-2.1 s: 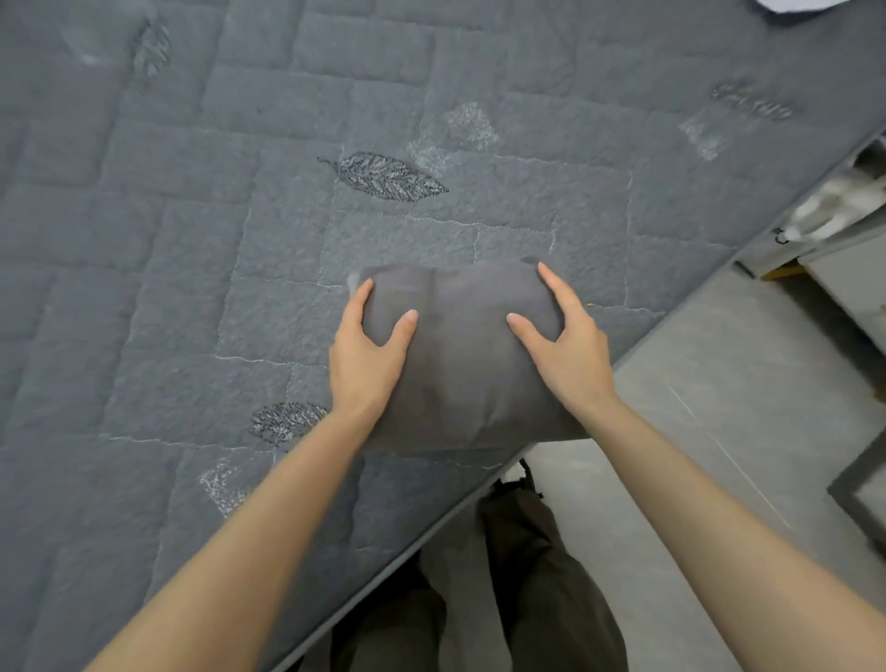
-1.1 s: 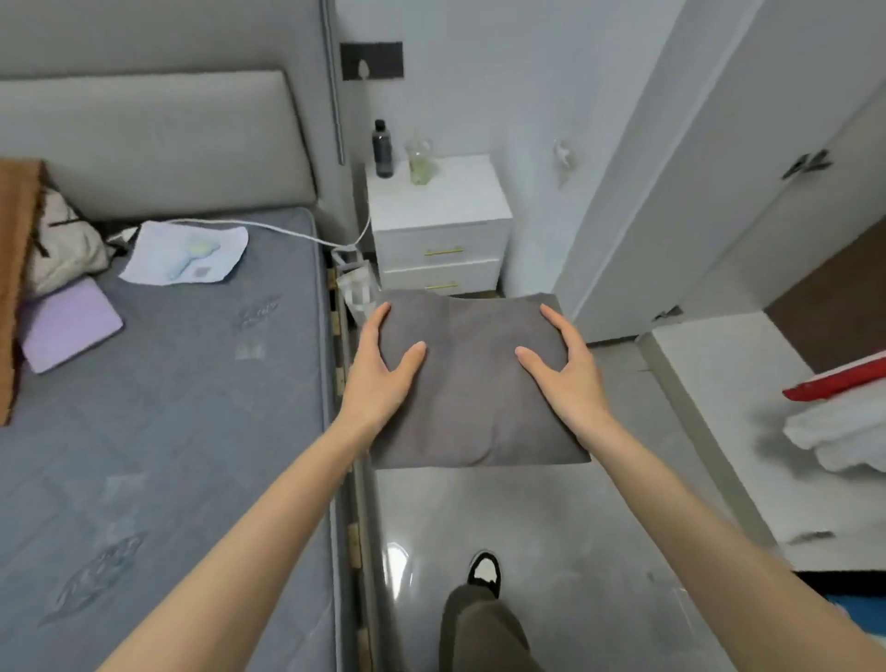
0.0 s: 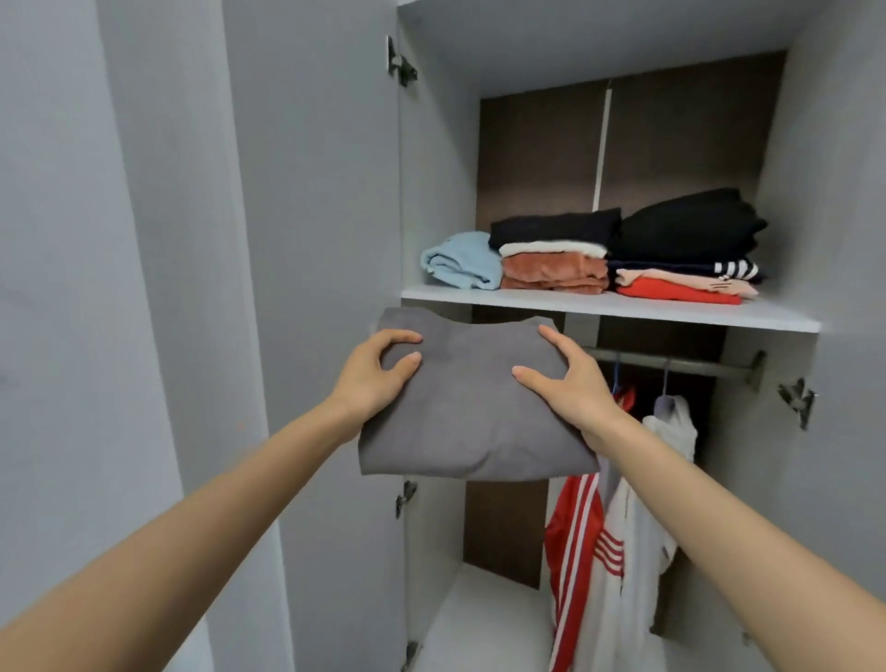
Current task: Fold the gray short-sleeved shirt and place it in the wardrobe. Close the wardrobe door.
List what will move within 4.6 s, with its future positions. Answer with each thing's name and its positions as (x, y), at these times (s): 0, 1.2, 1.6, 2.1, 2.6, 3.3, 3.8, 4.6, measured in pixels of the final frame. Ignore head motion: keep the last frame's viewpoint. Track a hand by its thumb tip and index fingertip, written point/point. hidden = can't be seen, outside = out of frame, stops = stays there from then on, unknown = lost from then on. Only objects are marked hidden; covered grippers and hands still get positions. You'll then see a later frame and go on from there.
folded gray shirt: (473, 399) (559, 201) (554, 224) (561, 217) stops
white wardrobe door with black handle: (850, 388) (850, 388) (850, 388) (850, 388) (850, 388) (850, 388) (850, 388) outside
left hand: (419, 353)/(424, 339) (528, 179)/(532, 172) (550, 200)/(547, 209) (535, 199)/(542, 194) (515, 225)/(523, 209) (614, 341)/(625, 304) outside/(876, 541) outside
right hand: (515, 364)/(541, 322) (584, 178)/(598, 164) (562, 199)/(561, 202) (572, 197)/(571, 194) (567, 240)/(563, 228) (695, 403)/(685, 376) outside outside

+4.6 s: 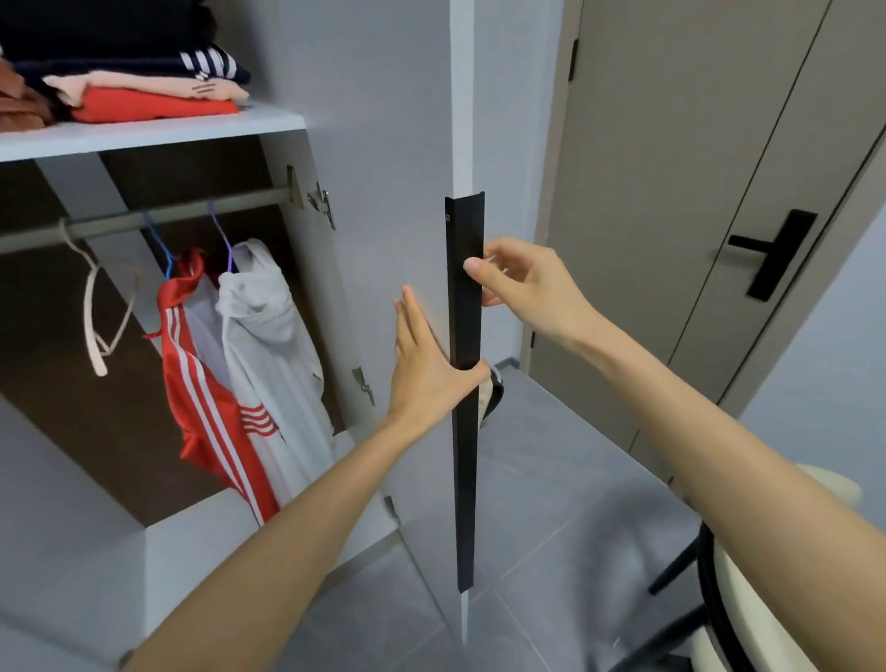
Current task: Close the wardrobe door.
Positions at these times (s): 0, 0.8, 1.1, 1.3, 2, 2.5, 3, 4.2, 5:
white wardrobe door with black handle: (399, 277) (286, 345) (204, 273) (208, 261) (224, 248) (238, 258) stops
left hand: (489, 360)/(404, 287) (245, 409)/(216, 407) (139, 387)/(121, 388) (116, 369)/(99, 356) (100, 327)/(92, 312) (7, 352)/outside outside outside outside
right hand: (465, 263)/(468, 272) (177, 319)/(164, 333) (39, 303)/(56, 305) (17, 285)/(32, 287) (20, 251)/(30, 254) (13, 282)/(5, 264) outside unknown

